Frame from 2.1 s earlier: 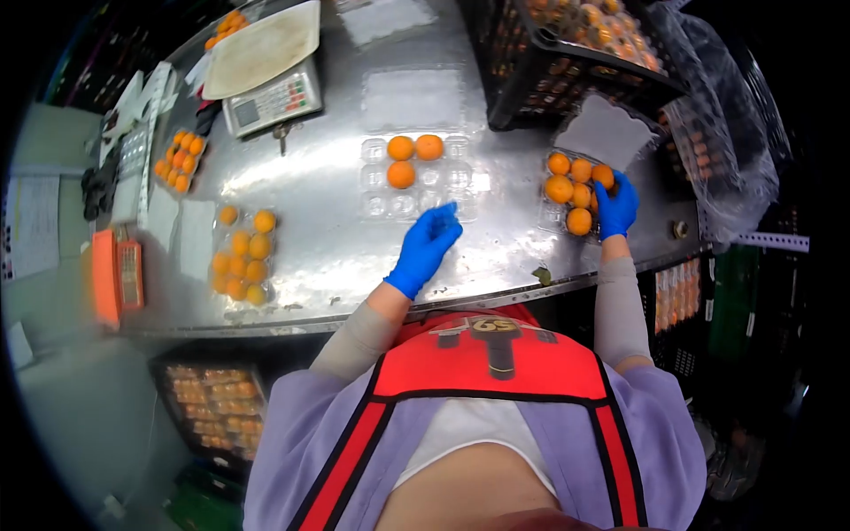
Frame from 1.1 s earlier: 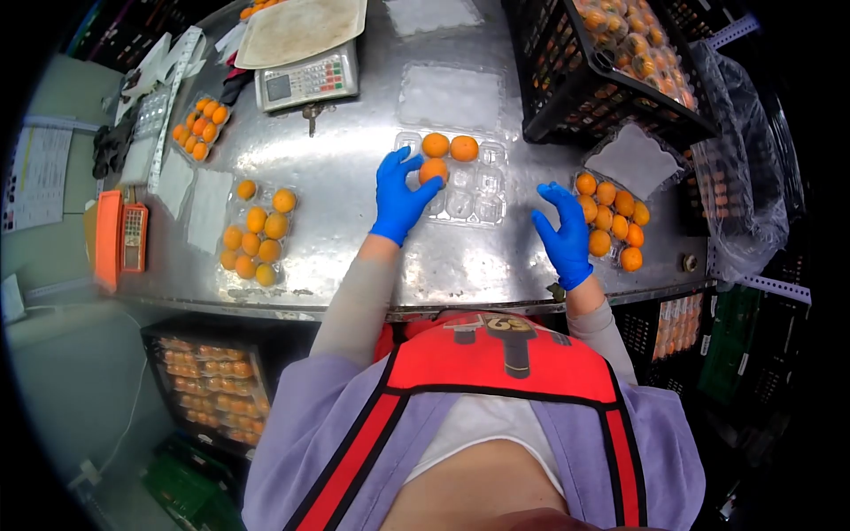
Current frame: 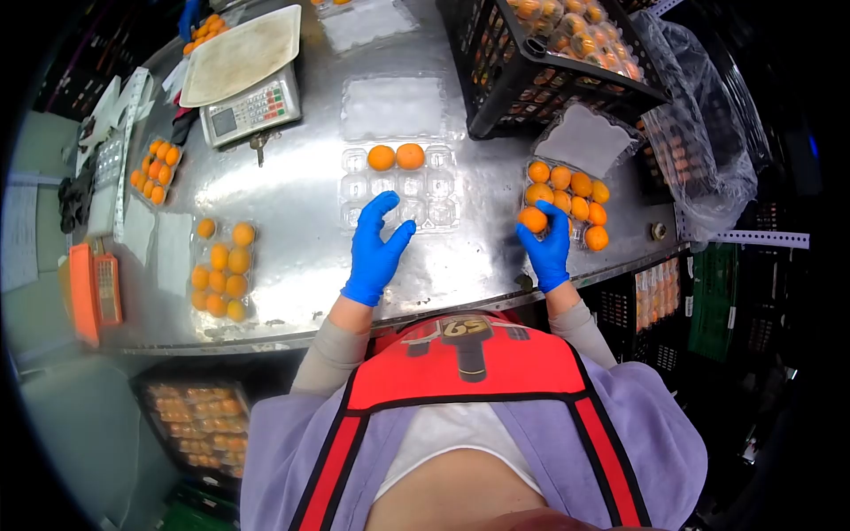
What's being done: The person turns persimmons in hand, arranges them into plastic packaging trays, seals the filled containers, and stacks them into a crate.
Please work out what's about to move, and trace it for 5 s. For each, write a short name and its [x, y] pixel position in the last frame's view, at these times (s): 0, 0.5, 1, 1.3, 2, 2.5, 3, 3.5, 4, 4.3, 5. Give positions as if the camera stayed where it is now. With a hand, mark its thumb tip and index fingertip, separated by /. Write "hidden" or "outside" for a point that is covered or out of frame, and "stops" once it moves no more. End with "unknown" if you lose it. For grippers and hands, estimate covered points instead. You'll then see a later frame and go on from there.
orange persimmon: [410, 157] [410, 157] [401, 178] [401, 188] [385, 225] [400, 183] [455, 180] [447, 188] [566, 206] [599, 240] [583, 233]
orange persimmon: [381, 158] [381, 158] [381, 158] [381, 158] [381, 158] [381, 158] [373, 184] [368, 191] [435, 202] [485, 218] [503, 235]
left hand: [410, 227]/[392, 198] [370, 233]/[344, 206] [369, 272]/[353, 253] [368, 261]/[337, 229] [401, 245]/[364, 205] [378, 222]/[339, 189] [380, 192]/[358, 169] [345, 204]/[374, 169] [440, 231]/[425, 175] [481, 238]/[474, 192] [499, 257]/[494, 211]
right hand: [518, 229]/[536, 204] [505, 212]/[513, 190] [402, 189]/[393, 150] [410, 186]/[396, 158] [400, 241]/[380, 165] [404, 208]/[405, 145] [458, 192]/[459, 158] [452, 201]/[451, 167] [561, 217]/[578, 191] [591, 249]/[612, 240] [572, 240]/[591, 228]

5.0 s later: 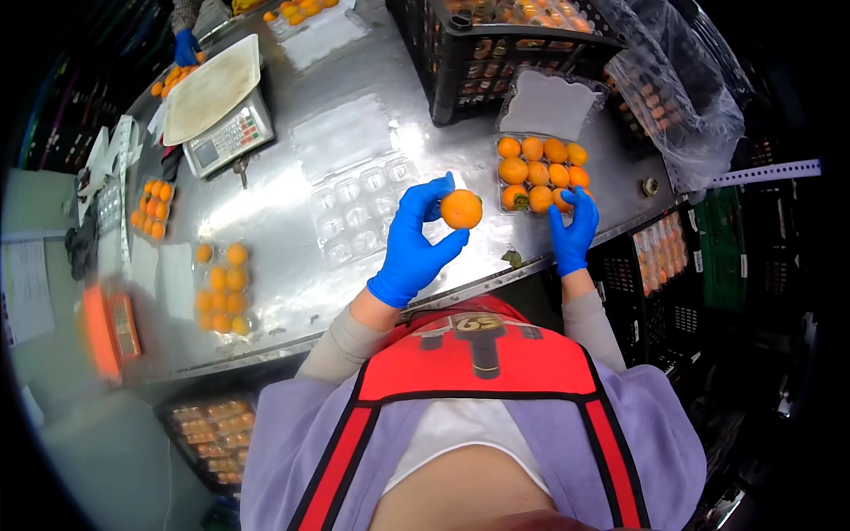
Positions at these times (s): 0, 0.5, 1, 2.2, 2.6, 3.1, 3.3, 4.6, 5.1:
orange persimmon: [461, 210] [465, 217] [469, 217] [569, 179] [572, 179] hidden hidden [562, 154] [552, 151]
orange persimmon: [555, 151] [555, 151] [555, 151] [555, 151] [555, 151] [551, 147] [557, 143] [414, 172] [414, 172]
open clear plastic clamshell tray: [356, 171] [356, 171] [356, 171] [356, 171] [356, 171] [362, 170] [377, 171] [373, 177] [373, 177]
left hand: [462, 232]/[447, 187] [457, 240]/[444, 198] [456, 234]/[458, 193] [406, 238]/[377, 194] [363, 239]/[332, 208] [346, 253]/[320, 229] [364, 259]/[334, 232] [364, 263]/[339, 235] [365, 254]/[338, 226]
right hand: [552, 207]/[569, 192] [470, 242]/[477, 199] [477, 237]/[492, 200] [560, 184]/[575, 171] [559, 180]/[569, 173] [549, 154]/[558, 138] [554, 149]/[564, 129] [562, 154]/[573, 143] [511, 8]/outside

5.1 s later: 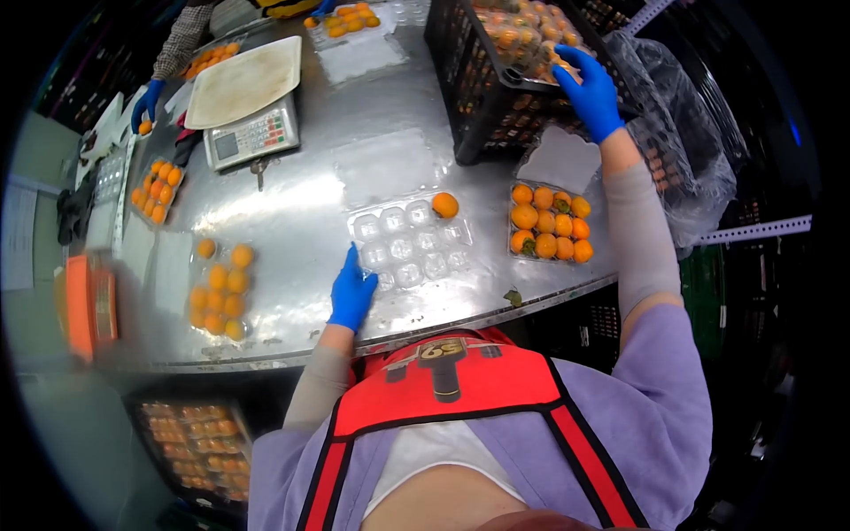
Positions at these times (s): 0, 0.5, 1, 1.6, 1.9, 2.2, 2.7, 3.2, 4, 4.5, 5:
orange persimmon: [445, 204] [445, 204] [445, 204] [445, 204] [445, 204] [445, 204] [350, 240] [354, 238] [359, 273] [364, 265] [552, 238]
open clear plastic clamshell tray: [396, 200] [396, 200] [396, 200] [396, 200] [396, 200] [402, 178] [313, 246] [316, 243] [317, 270] [307, 253] [512, 188]
closed clamshell pack of persimmons: [568, 64] [529, 19] [511, 8] [530, 14] [561, 7] [518, 39] [393, 145] [410, 196] [418, 197] stops
left hand: [373, 277]/[351, 245] [376, 280]/[354, 247] [377, 278]/[352, 248] [369, 297]/[348, 267] [401, 285]/[387, 253] [388, 264]/[366, 235] [306, 337]/[279, 313] [305, 325]/[293, 310] [293, 348]/[288, 330] [275, 350]/[267, 326] [397, 255]/[399, 216]
right hand: [555, 69]/[559, 51] [498, 38]/[491, 23] [510, 30]/[499, 15] [544, 13]/outside [634, 3]/outside [627, 22]/outside [421, 134]/[422, 102] [437, 235]/[425, 216] [374, 242]/[372, 251] [360, 250]/[349, 235] [547, 220]/[536, 216]

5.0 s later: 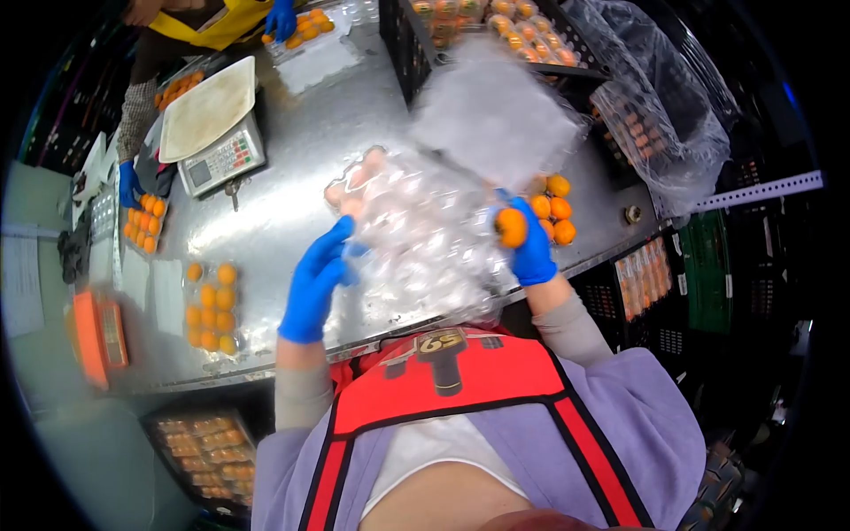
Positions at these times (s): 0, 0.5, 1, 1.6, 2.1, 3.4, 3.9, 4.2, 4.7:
orange persimmon: [511, 227] [630, 275] [621, 254] [618, 255] [620, 254] [596, 210] stops
open clear plastic clamshell tray: [460, 179] [630, 237] [623, 221] [620, 220] [623, 221] [608, 226] stops
closed clamshell pack of persimmons: [376, 190] [384, 205] [380, 214] [370, 228] [371, 232] [350, 246] [340, 240] [341, 226] [347, 218]
left hand: [345, 264]/[346, 225] [369, 232]/[340, 224] [361, 242]/[345, 225] [349, 257]/[338, 241] [349, 261]/[338, 242] [399, 292]/[375, 248] [334, 275]/[303, 255] [373, 295]/[349, 255] [349, 264]/[338, 232]
right hand: [512, 206]/[500, 203] [639, 272]/[634, 264] [629, 252]/[621, 255] [632, 266]/[631, 266] [618, 263]/[636, 253] [401, 266]/[395, 256] [390, 243]/[385, 243] [402, 178]/[404, 155] [406, 239]/[406, 220]

